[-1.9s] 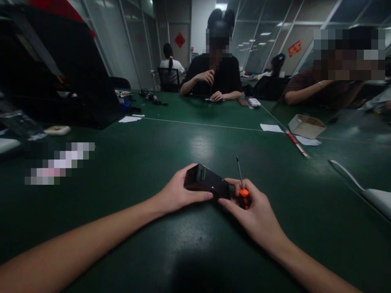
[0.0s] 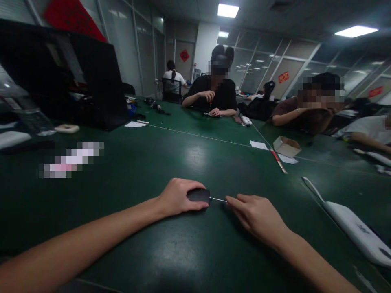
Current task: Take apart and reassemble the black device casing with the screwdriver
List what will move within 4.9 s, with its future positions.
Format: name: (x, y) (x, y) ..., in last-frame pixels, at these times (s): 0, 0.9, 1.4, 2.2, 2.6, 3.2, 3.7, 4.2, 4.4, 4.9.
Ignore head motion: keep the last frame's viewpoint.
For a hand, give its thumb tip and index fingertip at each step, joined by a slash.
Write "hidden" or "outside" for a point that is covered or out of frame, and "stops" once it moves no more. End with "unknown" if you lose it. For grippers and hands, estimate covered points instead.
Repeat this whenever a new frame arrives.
black device casing with green circuit board: (199, 198) (202, 199) (201, 198) (202, 201) (201, 200) (200, 204) (200, 203) (202, 207) (202, 207) (193, 204)
flat black casing cover: (199, 194) (202, 195) (201, 194) (203, 197) (201, 197) (200, 200) (200, 198) (202, 202) (202, 203) (190, 174)
orange and black screwdriver: hidden (216, 201) (216, 198) (216, 201) (215, 200) (214, 199) (214, 194) (217, 192) (218, 191) (221, 189)
left hand: (208, 207)/(206, 190) (210, 208)/(207, 192) (210, 206)/(207, 190) (208, 211)/(208, 193) (208, 212)/(207, 193) (205, 217)/(209, 196) (205, 215)/(211, 195) (206, 220)/(213, 196) (206, 221)/(214, 197) (197, 174)/(200, 175)

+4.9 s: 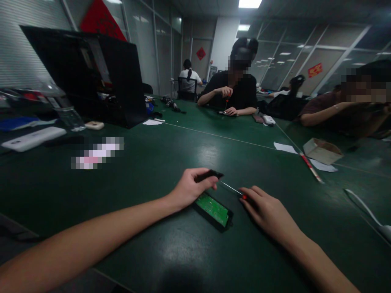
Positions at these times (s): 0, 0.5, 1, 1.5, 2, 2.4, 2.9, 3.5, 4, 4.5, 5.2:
black device casing with green circuit board: (213, 211) (213, 211) (237, 201) (244, 199) (238, 196) (238, 196) (239, 193) (233, 194) (251, 198) (243, 200) (233, 208)
flat black casing cover: (208, 176) (195, 168) (207, 175) (212, 176) (218, 183) (223, 189) (225, 188) (221, 190) hidden hidden hidden
orange and black screwdriver: (242, 195) (229, 183) stops
left hand: (218, 178)/(219, 178) (194, 158)/(204, 158) (208, 169)/(216, 163) (214, 175)/(222, 171) (222, 186)/(230, 180) (229, 196)/(234, 183) (232, 199)/(233, 181) (235, 205)/(234, 178) (233, 203)/(238, 186) (233, 213)/(239, 189) (235, 210)/(236, 193)
right hand: (243, 199)/(237, 192) (218, 233)/(224, 203) (250, 191)/(237, 182) (253, 191)/(239, 178) (241, 199)/(251, 170) (234, 201)/(246, 172) (232, 203)/(242, 175) (230, 202)/(238, 178) (254, 187)/(251, 178) (249, 190)/(248, 177) (239, 193)/(236, 186)

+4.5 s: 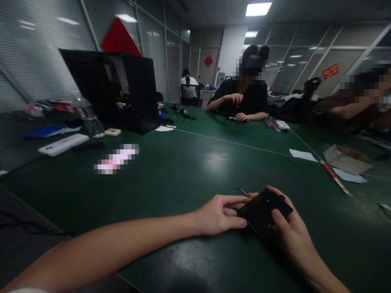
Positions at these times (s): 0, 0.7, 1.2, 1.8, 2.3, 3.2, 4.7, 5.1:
black device casing with green circuit board: (264, 213) (254, 221) (251, 228) (251, 231) (250, 223) (248, 216) (256, 201) (237, 196)
left hand: (253, 227)/(257, 200) (255, 223)/(254, 204) (257, 226)/(256, 207) (259, 222)/(260, 210) (257, 218)/(259, 204) (255, 214)/(257, 200) (247, 207)/(241, 180) (254, 221)/(254, 205)
right hand: (269, 202)/(266, 187) (259, 204)/(253, 196) (260, 207)/(250, 201) (258, 206)/(247, 201) (273, 205)/(247, 195) (258, 207)/(248, 195) (273, 202)/(264, 196) (255, 209)/(243, 202)

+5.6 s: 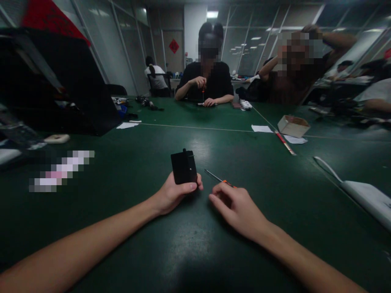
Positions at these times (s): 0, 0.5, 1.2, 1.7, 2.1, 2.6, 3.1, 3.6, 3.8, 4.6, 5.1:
orange and black screwdriver: (224, 182) (225, 174) (221, 180) (221, 181) (220, 181) (222, 180) (222, 181) (222, 181) (223, 180) (229, 176) (226, 176)
left hand: (198, 185)/(201, 181) (186, 173)/(192, 170) (193, 179)/(192, 175) (192, 180)/(192, 176) (192, 181)/(192, 177) (193, 181)/(193, 177) (193, 180)/(192, 177) (193, 181)/(192, 179) (194, 182)/(192, 179) (198, 180)/(194, 180) (195, 178)/(192, 179)
right hand: (210, 194)/(210, 197) (225, 179)/(226, 179) (222, 181)/(223, 183) (223, 181)/(223, 183) (222, 182)/(223, 184) (223, 181)/(223, 183) (222, 182)/(223, 183) (223, 182)/(223, 183) (223, 183)/(225, 181) (236, 169)/(238, 163) (234, 173)/(236, 164)

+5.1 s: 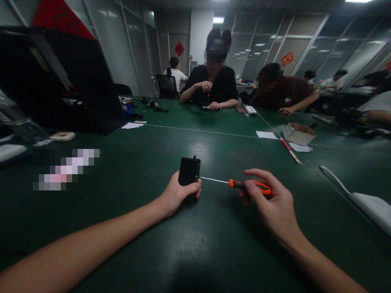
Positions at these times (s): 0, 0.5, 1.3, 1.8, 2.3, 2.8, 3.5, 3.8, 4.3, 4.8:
orange and black screwdriver: (235, 184) (234, 182) (224, 191) (224, 193) (226, 194) (226, 191) (221, 199) (221, 198) (222, 199) (215, 197)
left hand: (203, 185)/(199, 185) (202, 183)/(199, 182) (199, 187)/(199, 177) (197, 187)/(195, 179) (197, 187)/(195, 179) (195, 181)/(197, 175) (192, 177)/(194, 170) (192, 177)/(195, 170) (198, 184)/(200, 178) (200, 186)/(200, 181)
right hand: (245, 182)/(245, 172) (242, 184)/(248, 167) (227, 189)/(225, 201) (225, 194)/(222, 198) (223, 196)/(221, 196) (228, 197)/(224, 186) (221, 203)/(214, 195) (221, 202)/(214, 195) (218, 200)/(213, 200) (225, 205)/(214, 199)

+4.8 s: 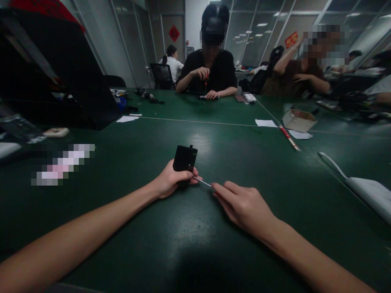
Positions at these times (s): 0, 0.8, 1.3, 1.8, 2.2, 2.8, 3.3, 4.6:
black device casing with green circuit board: (185, 164) (185, 164) (185, 163) (187, 163) (187, 162) (181, 161) (179, 158) (179, 159)
orange and black screwdriver: (211, 186) (213, 189) (219, 186) (217, 193) (208, 183) (207, 183) stops
left hand: (195, 176)/(196, 171) (195, 175)/(197, 173) (195, 173)/(196, 171) (197, 179)/(198, 174) (197, 178)/(197, 172) (193, 169)/(194, 168) (186, 158)/(190, 162) (188, 159)/(190, 162)
right hand: (220, 193)/(211, 188) (215, 191)/(206, 192) (221, 194)/(212, 184) (213, 186)/(206, 193) (224, 193)/(212, 185) (220, 193)/(210, 184) (216, 197)/(206, 184) (214, 195)/(206, 184)

